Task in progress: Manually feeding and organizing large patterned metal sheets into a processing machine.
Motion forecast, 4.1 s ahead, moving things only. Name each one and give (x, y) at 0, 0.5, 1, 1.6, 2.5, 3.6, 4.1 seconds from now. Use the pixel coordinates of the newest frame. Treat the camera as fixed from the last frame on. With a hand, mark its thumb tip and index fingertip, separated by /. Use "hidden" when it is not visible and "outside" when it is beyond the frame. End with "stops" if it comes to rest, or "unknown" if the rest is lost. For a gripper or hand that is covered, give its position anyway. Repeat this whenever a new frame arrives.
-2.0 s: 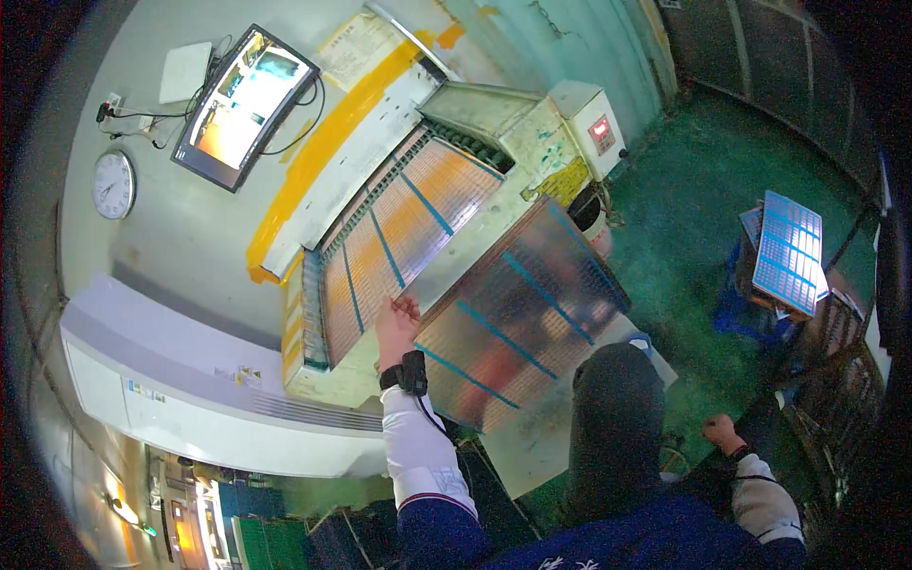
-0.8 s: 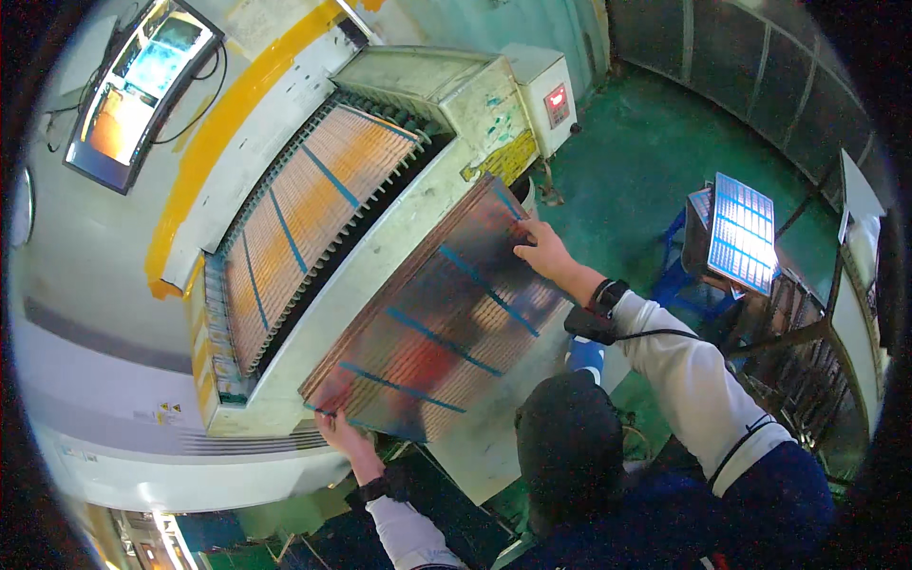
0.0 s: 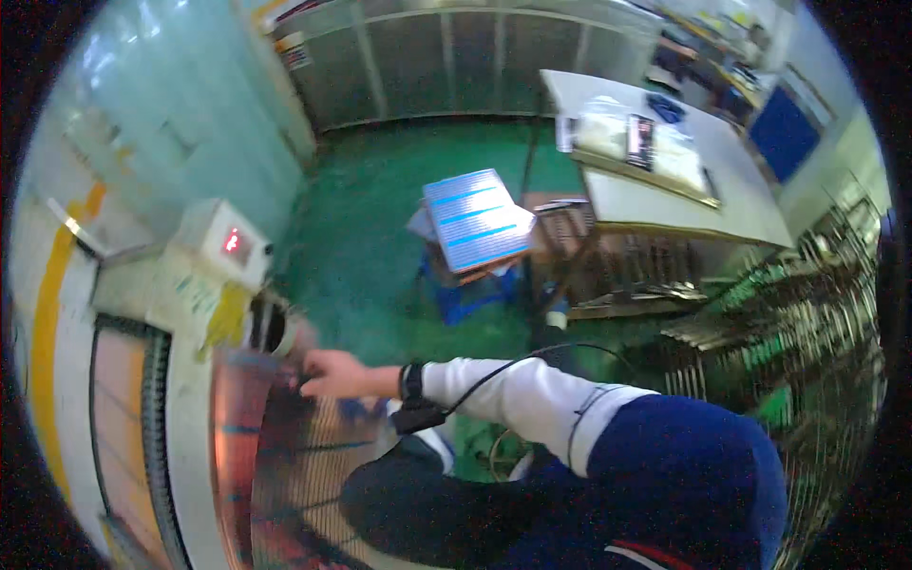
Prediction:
copper sheet with blue stripes: (314, 477) (320, 485) (293, 470) (205, 504) (175, 541) (144, 519) (142, 516)
left hand: (302, 539)/(289, 530) (328, 497)/(318, 484) (339, 498)/(329, 486) (343, 551)/(330, 538) (258, 555)/(241, 533) (208, 535)/(193, 517) (198, 527)/(190, 514)
right hand: (310, 385)/(314, 370) (298, 422)/(294, 416) (249, 376)/(254, 379) (217, 370)/(204, 340) (349, 457)/(363, 475) (357, 454)/(365, 471) (357, 459)/(365, 476)

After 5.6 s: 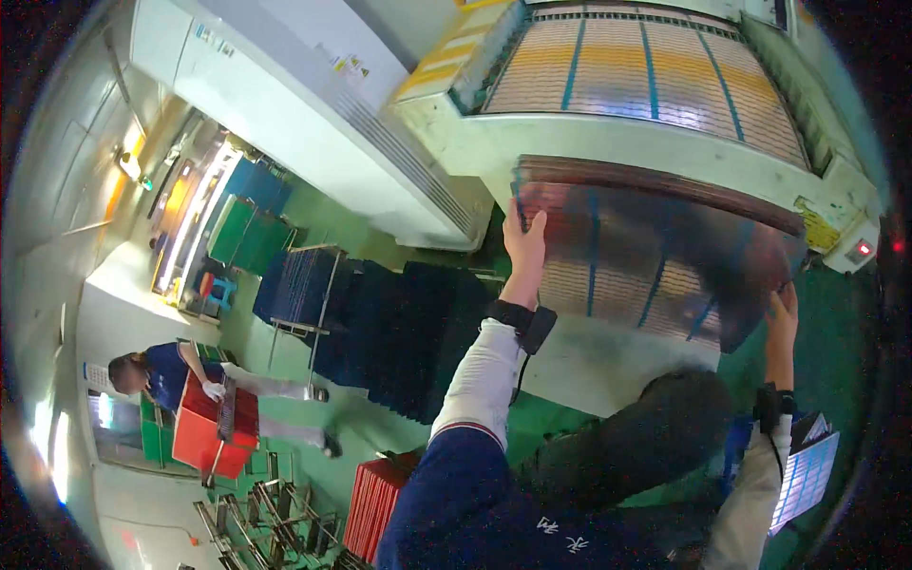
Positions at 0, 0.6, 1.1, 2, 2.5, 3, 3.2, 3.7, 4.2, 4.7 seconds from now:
copper sheet with blue stripes: (648, 256) (660, 272) (630, 287) (648, 204) (644, 181) (651, 164) (653, 154) (687, 163) (734, 136) (726, 124)
left hand: (541, 215)/(514, 200) (529, 230)/(507, 217) (508, 252)/(501, 249) (605, 311)/(619, 308) (588, 284)/(616, 272) (607, 265)/(630, 226) (611, 253)/(633, 212) (587, 188)/(617, 180) (601, 162)/(621, 149) (623, 150)/(642, 139)
right hand: (776, 289)/(786, 278) (790, 323)/(798, 311) (736, 305)/(738, 289) (797, 211)/(800, 175) (818, 294)/(820, 281) (768, 352)/(766, 341) (724, 365)/(712, 360) (712, 362)/(696, 347) (719, 360)/(698, 347) (721, 355)/(698, 345)

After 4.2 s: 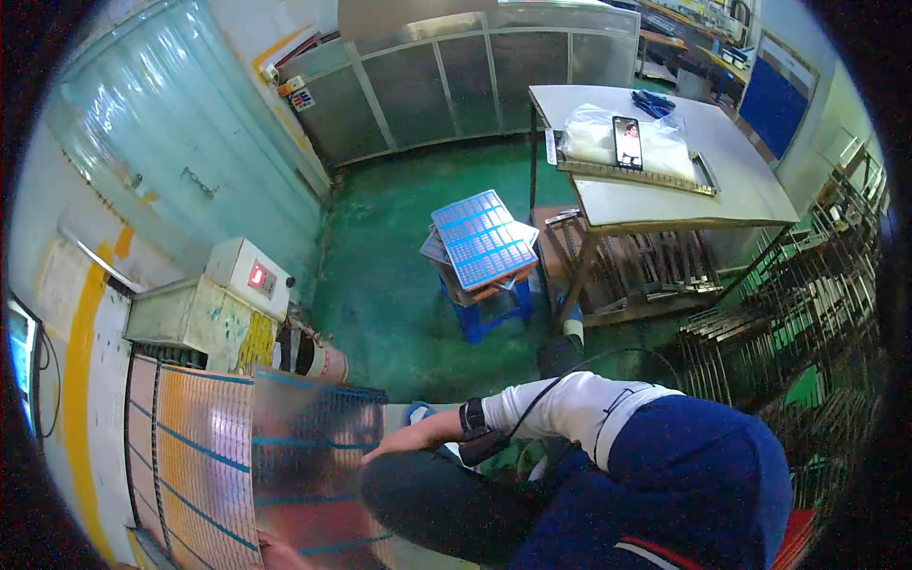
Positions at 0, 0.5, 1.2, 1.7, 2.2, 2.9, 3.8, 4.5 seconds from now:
copper sheet with blue stripes: (202, 449) (196, 449) (200, 475) (191, 484) (149, 447) stops
left hand: (250, 563)/(237, 545) (237, 545)/(226, 527) (226, 539)/(216, 523) (217, 533)/(212, 520) (309, 498)/(311, 489) (423, 510)/(400, 490) (411, 508)/(390, 485) (412, 501)/(389, 484)
right hand: (370, 463)/(371, 475) (370, 452)/(374, 467) (401, 458)/(378, 451) (393, 449)/(392, 452) (320, 414)/(320, 420) (282, 386)/(276, 379) (274, 381)/(272, 373) (285, 384)/(287, 370)

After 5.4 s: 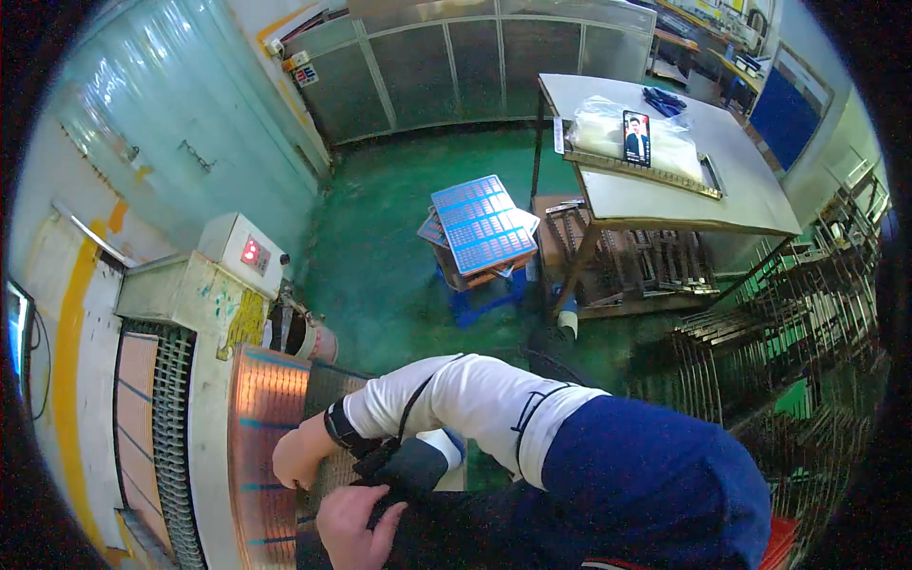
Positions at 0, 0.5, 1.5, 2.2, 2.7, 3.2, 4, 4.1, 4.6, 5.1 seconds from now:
copper sheet with blue stripes: (328, 477) (321, 476) (170, 449) (177, 461) (157, 494) (160, 492) (156, 475) (149, 453) stops
copper sheet with blue stripes: (261, 442) (261, 442) (261, 442) (261, 442) (261, 442) (261, 442) (261, 442) (261, 442) (267, 478) (267, 478)
right hand: (312, 490)/(300, 481) (307, 478)/(301, 472) (239, 523)/(232, 521) (244, 523)/(236, 520) (221, 531)/(218, 528) (218, 531)/(218, 532) (216, 515)/(221, 512) (227, 495)/(230, 489) (267, 364)/(262, 351) (264, 361)/(260, 348)

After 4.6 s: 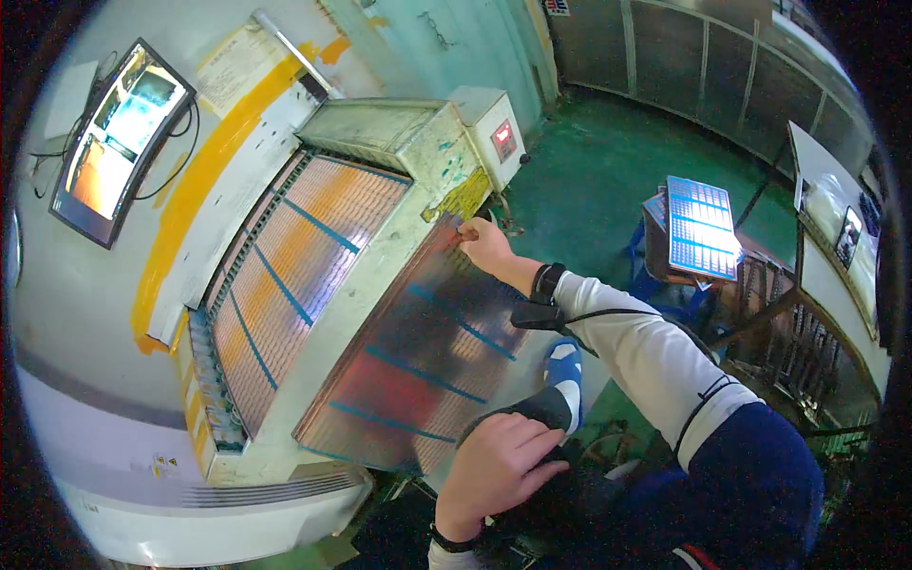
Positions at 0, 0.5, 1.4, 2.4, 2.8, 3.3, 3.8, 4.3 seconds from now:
copper sheet with blue stripes: (420, 356) (418, 357) (445, 355) (370, 358) (274, 254) (353, 289) stops
right hand: (462, 246)/(464, 231) (461, 242)/(463, 228) (440, 328)/(431, 319) (340, 315)/(345, 307) (356, 354)/(334, 337) (383, 390)/(376, 372) (383, 402)/(368, 385) (350, 377)/(352, 373)

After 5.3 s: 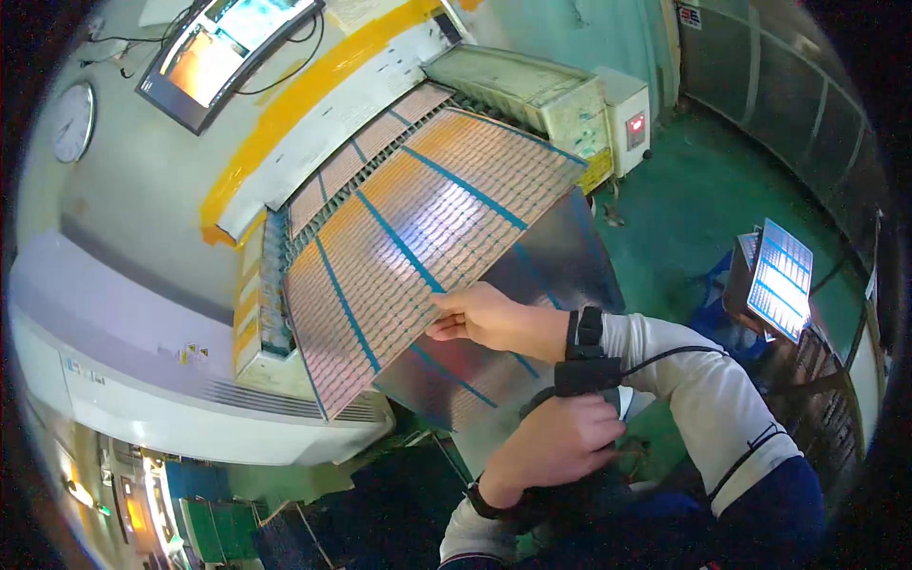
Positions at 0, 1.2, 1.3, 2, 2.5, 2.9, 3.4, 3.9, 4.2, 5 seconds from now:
copper sheet with blue stripes: (402, 242) (457, 185) stops
copper sheet with blue stripes: (506, 313) (493, 311) (494, 311) (498, 314) (544, 324) (536, 342) (544, 348) (551, 355) (557, 356) (534, 212)
left hand: (605, 455)/(616, 430) (613, 458)/(621, 430) (614, 458)/(621, 430) (615, 460)/(626, 430) (628, 456)/(638, 432) (626, 454)/(635, 430) (635, 453)/(645, 427) (645, 455)/(651, 433) (642, 457)/(647, 437) (642, 456)/(641, 426)
right hand: (435, 296)/(429, 306) (572, 225)/(576, 218) (574, 223)/(578, 215) (580, 218)/(587, 210) (590, 244)/(590, 232) (525, 313)/(515, 307) (507, 348)/(506, 335) (510, 360)/(503, 347) (520, 353)/(516, 339) (493, 202)/(478, 211)

